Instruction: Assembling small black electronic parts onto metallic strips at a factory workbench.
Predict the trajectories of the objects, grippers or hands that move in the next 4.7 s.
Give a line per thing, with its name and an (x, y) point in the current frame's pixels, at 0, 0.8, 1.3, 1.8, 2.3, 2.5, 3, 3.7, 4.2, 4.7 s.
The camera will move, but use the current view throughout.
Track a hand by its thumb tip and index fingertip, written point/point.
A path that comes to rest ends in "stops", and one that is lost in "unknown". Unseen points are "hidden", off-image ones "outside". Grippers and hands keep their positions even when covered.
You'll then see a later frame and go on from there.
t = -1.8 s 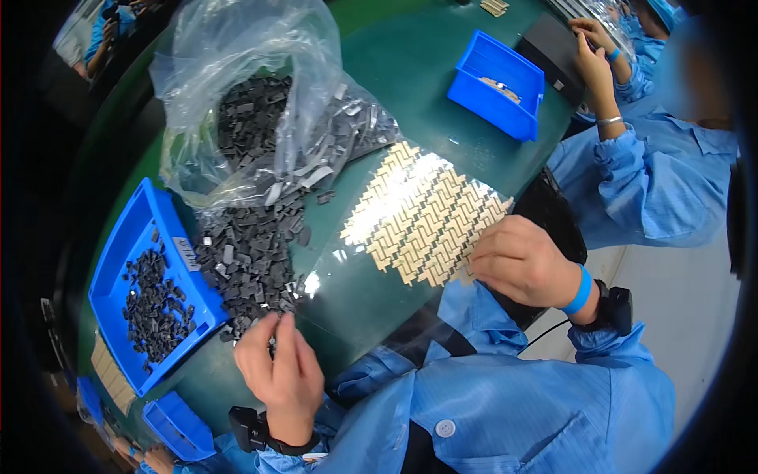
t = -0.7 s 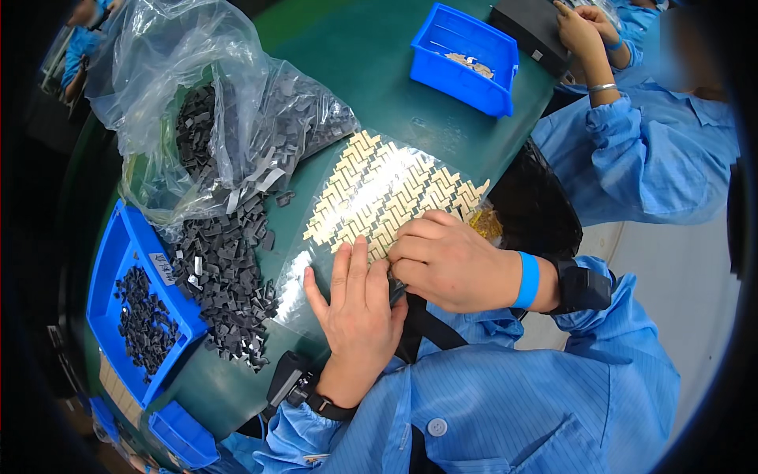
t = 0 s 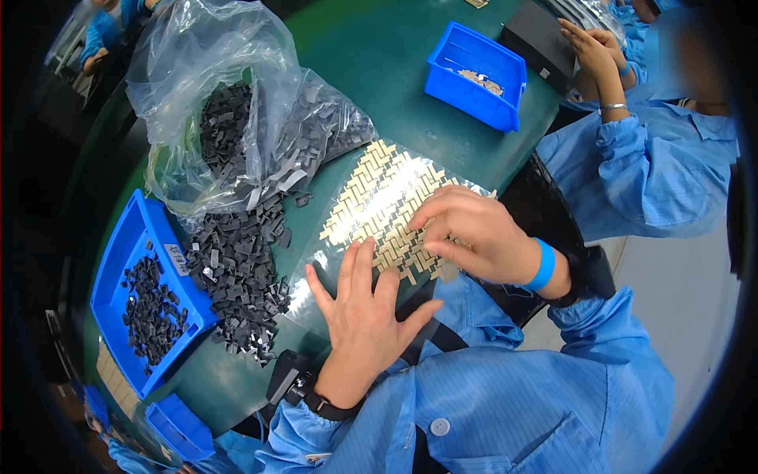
small flexible adhesive strip: hidden (377, 327) (384, 337) (377, 322) (383, 319) (382, 319) (380, 321) (353, 316) (391, 345) (373, 273)
left hand: (419, 308)/(393, 283) (383, 347)/(391, 335) (380, 346)/(385, 340) (371, 335)/(384, 331) (375, 331)/(375, 318) (380, 331)/(374, 315) (380, 334)/(376, 317) (349, 331)/(351, 321) (366, 365)/(384, 360) (342, 333)/(326, 316)
right hand: (434, 252)/(432, 245) (415, 347)/(400, 331) (396, 337)/(390, 330) (401, 333)/(387, 323) (407, 327)/(401, 326) (401, 326)/(388, 326) (396, 333)/(381, 328) (556, 234)/(560, 233) (404, 343)/(404, 339) (381, 281)/(383, 279)

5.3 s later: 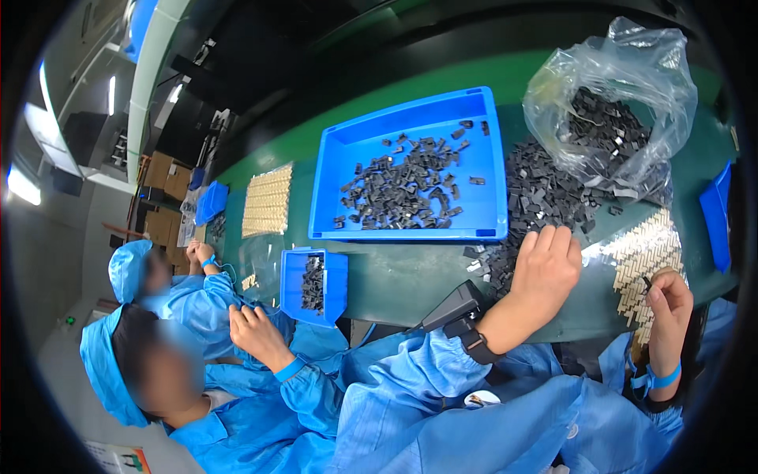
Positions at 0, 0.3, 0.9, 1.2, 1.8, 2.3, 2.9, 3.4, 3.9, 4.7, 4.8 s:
small flexible adhesive strip: (620, 324) (613, 336) (599, 359) (603, 343) (609, 311) (610, 310) (610, 314) (611, 316) hidden hidden hidden
left hand: (567, 263)/(569, 253) (626, 302)/(636, 288) (602, 335)/(615, 327) (590, 335)/(605, 315) (590, 333)/(600, 308) (591, 333)/(603, 306) (590, 333)/(603, 311) (597, 329)/(605, 309) (596, 336)/(608, 297) (587, 331)/(607, 318) (586, 336)/(607, 326)
right hand: (652, 296)/(656, 299) (630, 329)/(662, 300) (609, 364)/(611, 357) (622, 345)/(634, 334) (617, 329)/(617, 322) (615, 327)/(620, 324) (612, 333)/(616, 331) (615, 323)/(630, 304) (617, 334)/(613, 328) (603, 340)/(615, 327) (598, 353)/(615, 336)

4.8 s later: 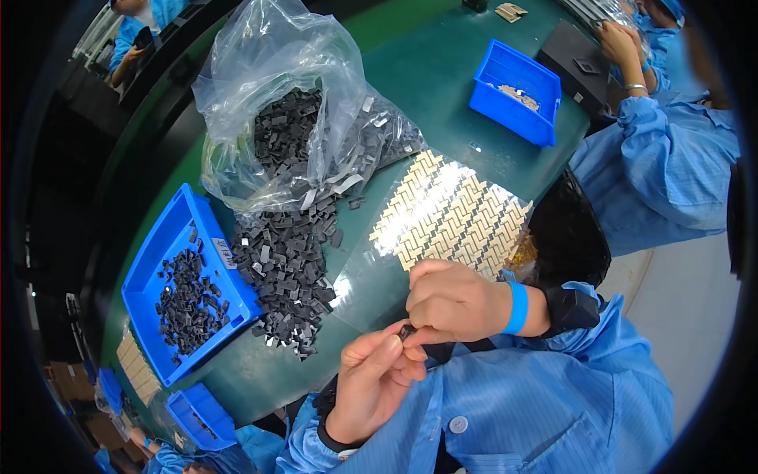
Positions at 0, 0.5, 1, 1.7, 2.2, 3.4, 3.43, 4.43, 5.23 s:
left hand: (381, 349)/(399, 324) (182, 323)/(166, 307) (440, 307)/(434, 269) (443, 308)/(435, 277) (416, 326)/(422, 302) (417, 337)/(422, 331) (412, 336)/(418, 329) (410, 332)/(409, 319) (397, 331)/(400, 317)
right hand: (410, 353)/(416, 326) (461, 292)/(460, 273) (462, 299)/(454, 279) (464, 270)/(464, 260) (437, 324)/(438, 319) (434, 310)/(437, 305) (435, 308)/(437, 304) (428, 329)/(419, 320) (439, 317)/(434, 309)

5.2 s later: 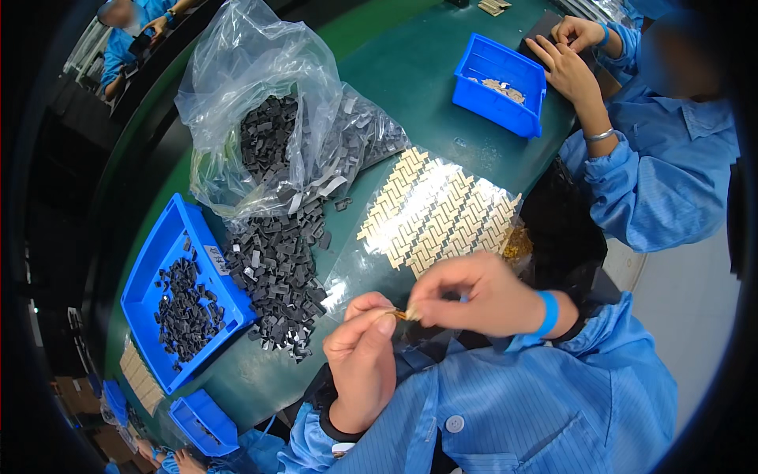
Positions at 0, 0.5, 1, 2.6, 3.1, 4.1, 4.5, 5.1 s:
small flexible adhesive strip: (399, 314) (405, 326) (410, 337) (382, 349) (386, 306) (384, 303) (382, 306) hidden
left hand: (389, 329)/(391, 315) (389, 349)/(397, 345) (393, 362)/(416, 352) (394, 342)/(389, 298) (378, 328)/(376, 305) (383, 327)/(376, 302) (377, 326)/(376, 306) (392, 336)/(372, 293)
right hand: (428, 314)/(424, 307) (515, 261)/(509, 252) (424, 338)/(425, 331) (413, 348)/(400, 337) (403, 317)/(399, 311) (397, 318)/(402, 314) (395, 321)/(402, 319) (405, 329)/(400, 323)

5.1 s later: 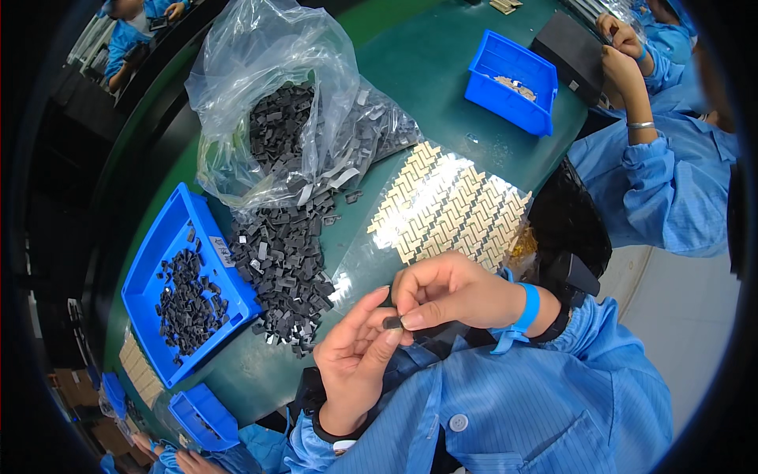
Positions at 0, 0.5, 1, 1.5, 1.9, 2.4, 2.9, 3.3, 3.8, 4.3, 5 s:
small flexible adhesive strip: hidden hidden hidden hidden hidden hidden (416, 313) (412, 318) (417, 325) (401, 314) (398, 316)
left hand: (397, 336)/(378, 290) (405, 339)/(386, 294) (370, 331)/(389, 305) (196, 331)/(165, 311) (419, 298)/(411, 262) (418, 293)/(412, 263) (410, 325)/(414, 310) (417, 338)/(422, 322) (415, 338)/(416, 329) (401, 329)/(409, 325) (393, 330)/(391, 317)
right hand: (411, 329)/(406, 322) (399, 334)/(409, 331) (399, 331)/(407, 312) (444, 284)/(440, 267) (438, 287)/(432, 267) (443, 271)/(438, 261) (449, 315)/(441, 311) (440, 326)/(433, 316) (435, 321)/(439, 309) (423, 320)/(412, 314) (409, 328)/(398, 325)

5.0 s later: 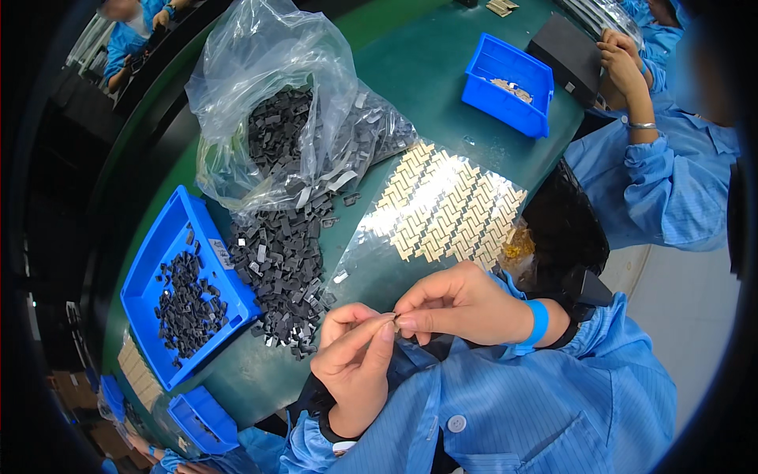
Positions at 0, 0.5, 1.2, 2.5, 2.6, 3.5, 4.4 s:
small flexible adhesive strip: (396, 318) (393, 312) (393, 311) (392, 292) (391, 290) (391, 300) (387, 307)
small black plastic part: hidden hidden hidden hidden hidden (339, 308) (382, 323)
left hand: (391, 332)/(389, 319) (385, 326)/(401, 318) (386, 327)/(397, 316) (321, 323)/(308, 305) (318, 319)/(308, 300) (331, 321)/(327, 297) (380, 345)/(373, 314)
right hand: (407, 330)/(396, 326) (427, 321)/(415, 318) (484, 294)/(475, 291) (410, 295)/(412, 293) (407, 294)/(410, 292) (399, 317)/(401, 307) (405, 328)/(398, 309)

